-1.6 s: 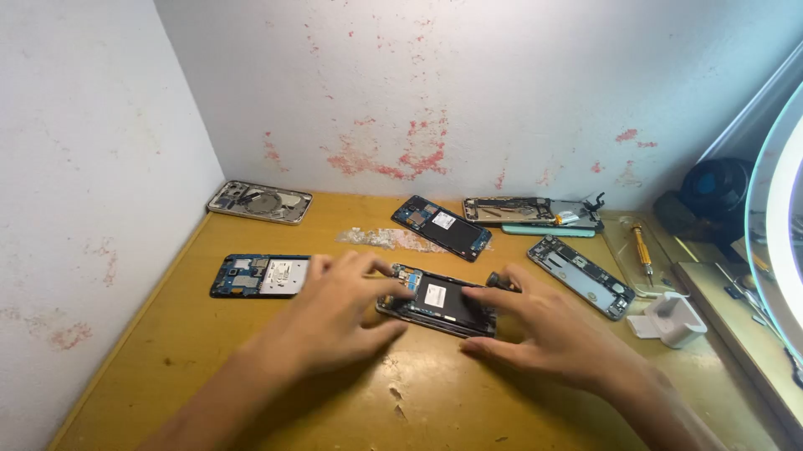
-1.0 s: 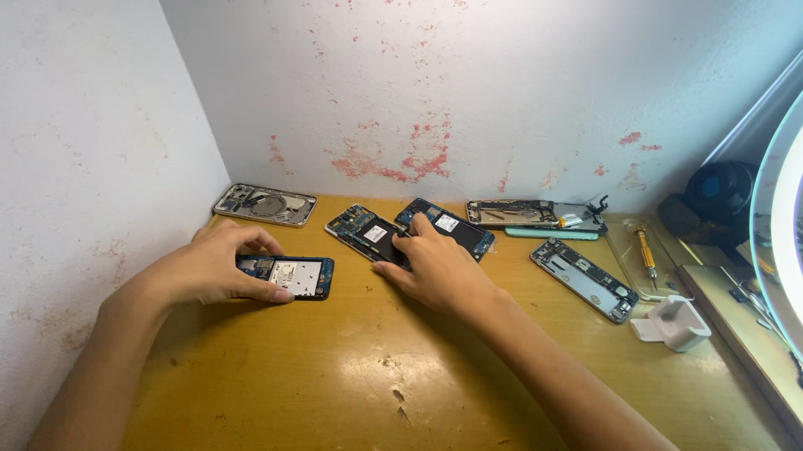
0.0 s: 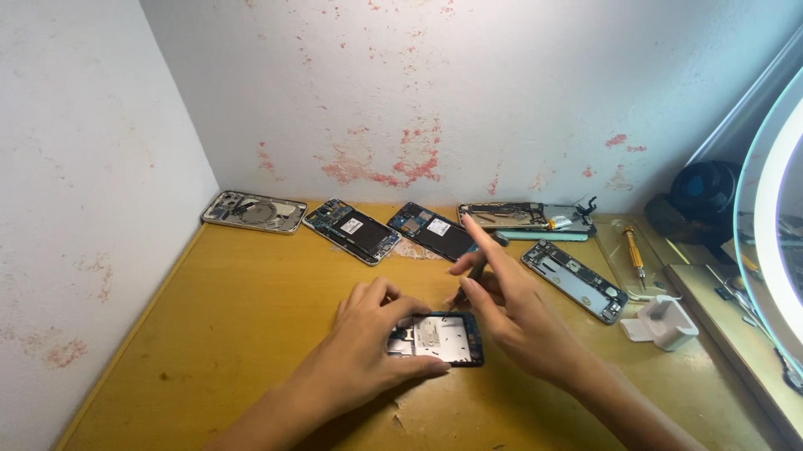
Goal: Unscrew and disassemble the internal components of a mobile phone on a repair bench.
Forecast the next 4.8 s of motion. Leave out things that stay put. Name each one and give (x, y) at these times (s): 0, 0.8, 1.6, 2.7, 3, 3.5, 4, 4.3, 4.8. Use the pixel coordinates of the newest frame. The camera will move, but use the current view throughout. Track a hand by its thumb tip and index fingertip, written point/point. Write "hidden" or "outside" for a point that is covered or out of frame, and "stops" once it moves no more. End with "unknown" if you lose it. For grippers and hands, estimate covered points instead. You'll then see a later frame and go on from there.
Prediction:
blue opened phone with silver plate: (427, 338) (437, 346) (444, 348) (426, 321) stops
black precision screwdriver: (472, 276) (498, 294) (495, 298) (510, 299) (508, 300) (495, 302) (488, 305) (498, 296) (493, 301)
left hand: (438, 369)/(425, 315) (446, 381)/(437, 322) (441, 353)/(433, 341) (430, 355)/(413, 302) stops
right hand: (466, 288)/(467, 218) (482, 306)/(519, 243) (477, 308)/(513, 249) (488, 307)/(519, 248) (488, 307)/(516, 248) (468, 314)/(485, 266) (461, 315)/(479, 267) (470, 309)/(491, 261) (466, 313)/(486, 266)

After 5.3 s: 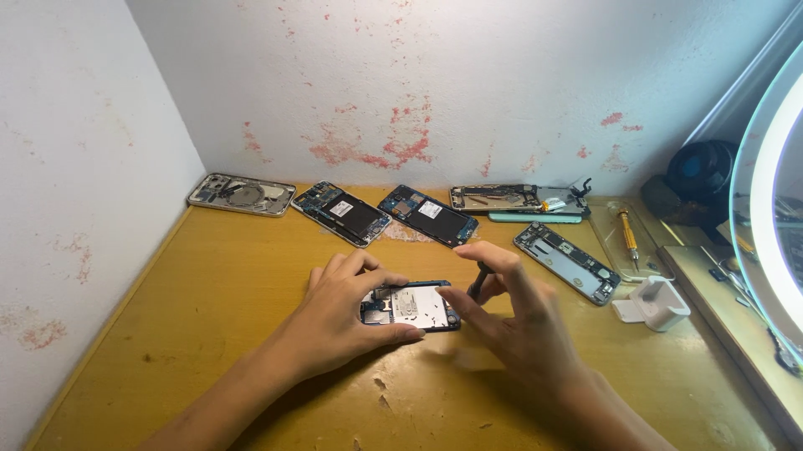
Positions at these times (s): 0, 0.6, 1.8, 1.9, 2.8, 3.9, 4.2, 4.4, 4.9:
black precision screwdriver: (477, 286) (482, 286) (484, 282) (482, 283) (481, 286) (482, 286) (496, 277) stops
left hand: (414, 342)/(402, 288) (415, 341)/(402, 288) (417, 341)/(403, 288) (416, 342)/(404, 288) (428, 345)/(425, 331) (433, 339)/(425, 323) (429, 345)/(409, 286) stops
right hand: (449, 295)/(466, 248) (466, 297)/(477, 249) (460, 300)/(489, 237) (459, 300)/(486, 237) (458, 297)/(496, 238) (460, 299)/(502, 237) (474, 284)/(512, 225) (468, 285)/(502, 231) (470, 286)/(502, 231)

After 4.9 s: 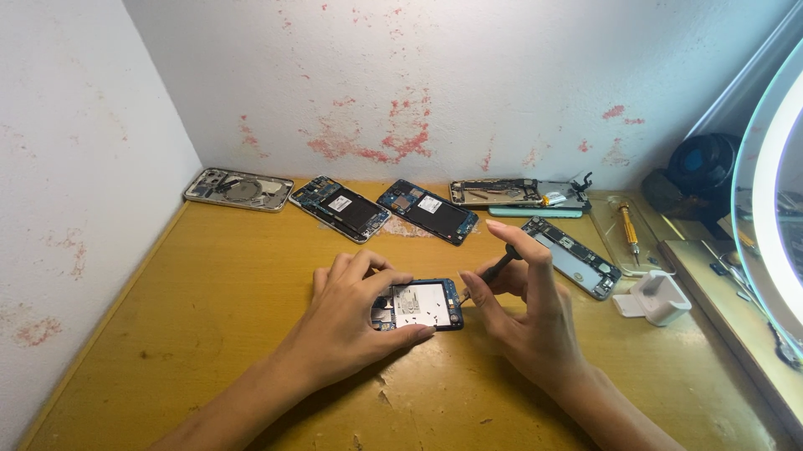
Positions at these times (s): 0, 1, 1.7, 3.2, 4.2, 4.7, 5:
black precision screwdriver: (491, 273) (480, 268) (483, 268) (477, 270) (480, 271) (474, 274) (471, 276)
left hand: (426, 339)/(406, 282) (422, 337)/(409, 285) (419, 342)/(402, 284) (420, 340)/(405, 285) (424, 343)/(407, 287) (422, 327)/(418, 314) (422, 329)/(416, 316)
right hand: (469, 281)/(502, 224) (466, 278)/(480, 223) (457, 276)/(478, 232) (457, 279)/(472, 225) (461, 290)/(497, 224) (455, 292)/(492, 227) (451, 295)/(487, 228)

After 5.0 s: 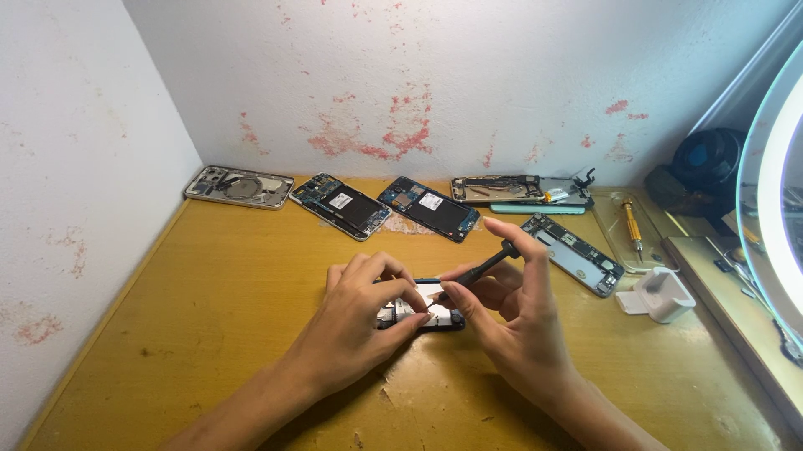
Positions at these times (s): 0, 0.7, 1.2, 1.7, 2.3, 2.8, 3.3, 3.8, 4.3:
black precision screwdriver: (473, 274) (470, 280) (494, 265) (491, 265) (480, 262) (473, 264) (481, 260) stops
left hand: (424, 327)/(418, 314) (418, 325)/(417, 314) (436, 341)/(410, 281) (436, 340)/(412, 282) (429, 341)/(417, 284) stops
right hand: (453, 293)/(490, 226) (449, 300)/(486, 234) (474, 272)/(503, 219) (473, 276)/(499, 218) (459, 274)/(473, 223) (456, 279)/(464, 229) (466, 265)/(475, 213) (468, 272)/(476, 215) (464, 270)/(476, 220)

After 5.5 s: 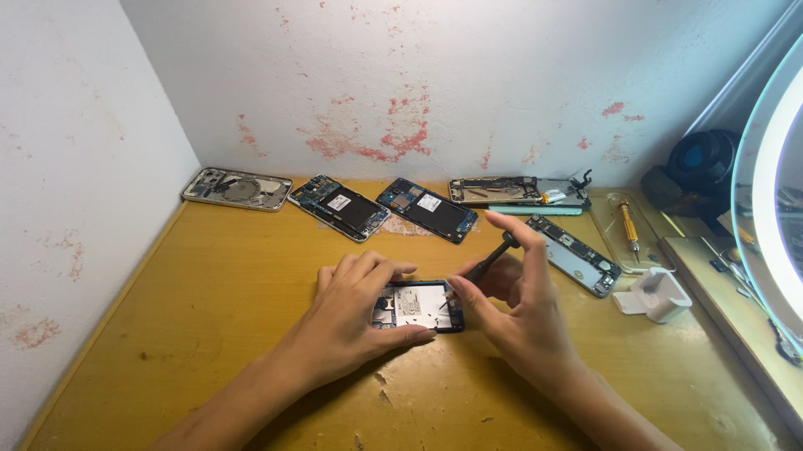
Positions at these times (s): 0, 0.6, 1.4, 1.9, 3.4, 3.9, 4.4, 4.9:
left hand: (426, 338)/(411, 274) (427, 338)/(413, 289) (420, 326)/(414, 318) (421, 328)/(415, 318) (431, 351)/(410, 296) stops
right hand: (457, 286)/(492, 218) (454, 288)/(491, 222) (450, 290)/(490, 224) (447, 294)/(488, 227) (470, 266)/(505, 209) (468, 272)/(499, 213) (458, 284)/(466, 219) (461, 268)/(473, 215)

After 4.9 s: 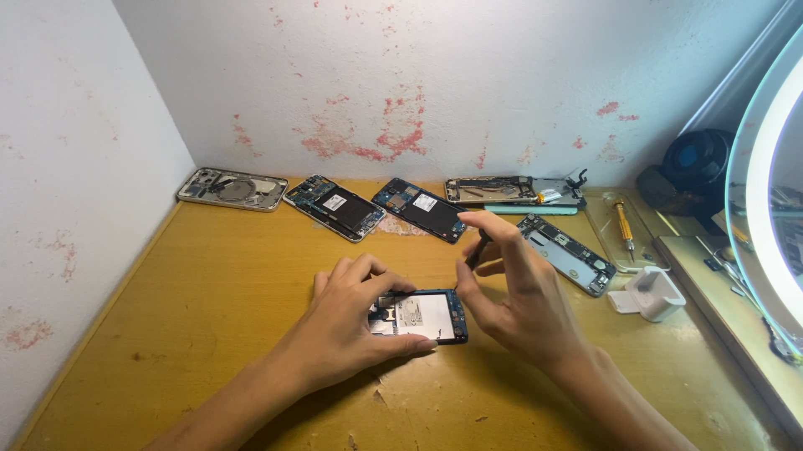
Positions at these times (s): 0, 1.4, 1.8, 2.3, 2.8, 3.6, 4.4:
black precision screwdriver: (473, 257) (484, 258) (479, 260) (486, 257) (480, 275) stops
left hand: (427, 353)/(406, 296) (425, 356)/(408, 298) (425, 354)/(408, 297) (412, 356)/(405, 289) (409, 353)/(407, 284) (424, 333)/(415, 322) (419, 329)/(415, 321)
right hand: (457, 268)/(468, 214) (474, 265)/(487, 207) (468, 267)/(475, 212) (468, 268)/(496, 205) (458, 283)/(478, 221) (455, 281)/(492, 223) (452, 287)/(488, 228)

